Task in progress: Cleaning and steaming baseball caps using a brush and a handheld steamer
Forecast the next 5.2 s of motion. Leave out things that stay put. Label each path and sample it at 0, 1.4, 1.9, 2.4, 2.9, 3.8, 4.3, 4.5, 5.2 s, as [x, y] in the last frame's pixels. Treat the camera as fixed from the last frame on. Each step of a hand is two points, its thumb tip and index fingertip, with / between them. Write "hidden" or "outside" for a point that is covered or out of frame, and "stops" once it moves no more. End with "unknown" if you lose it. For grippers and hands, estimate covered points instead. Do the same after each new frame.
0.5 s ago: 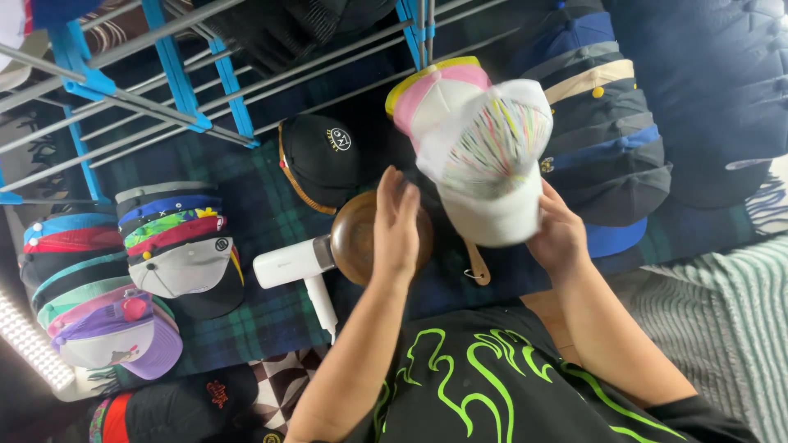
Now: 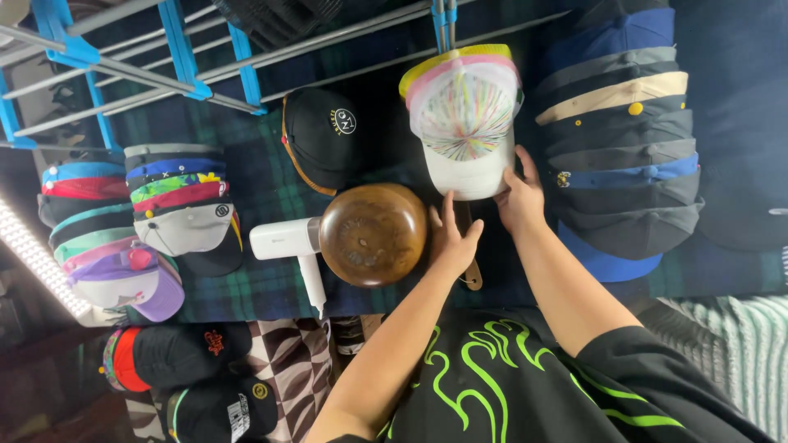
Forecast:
black cap with round logo: [330, 135] [330, 135] [330, 135] [284, 134] [315, 267] [397, 249] [394, 236] [393, 238] [381, 242]
left hand: [480, 225]/[447, 191] [350, 184]/[349, 169] [340, 258]/[315, 222] [260, 269]/[247, 240] [305, 242]/[317, 231] [357, 192]/[363, 181] [382, 183]/[383, 178] [323, 167]/[336, 168] [316, 211]/[335, 195]
right hand: [506, 167]/[519, 148] [437, 182]/[436, 161] [382, 120]/[406, 100] [359, 121]/[364, 106] [326, 292]/[332, 259] [445, 300]/[451, 288] [410, 300]/[412, 293] [413, 313]/[423, 302] [375, 220]/[382, 196]

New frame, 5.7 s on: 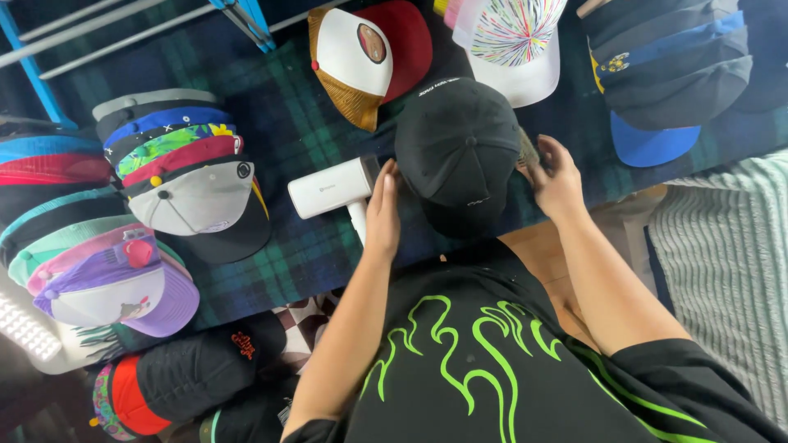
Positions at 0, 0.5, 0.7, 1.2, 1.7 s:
black cap with round logo: [458, 154] [455, 156] [455, 152] [452, 138] [459, 146]
wooden brush: [531, 158] [564, 130] [586, 76] [490, 205] [449, 150]
left hand: [390, 177]/[393, 162] [470, 218]/[423, 203] [475, 210]/[423, 201] [467, 225]/[423, 218] [460, 225]/[419, 219]
right hand: [529, 158]/[539, 136] [578, 160]/[569, 144] [597, 123]/[590, 102] [532, 176]/[495, 185] [521, 90]/[468, 128]

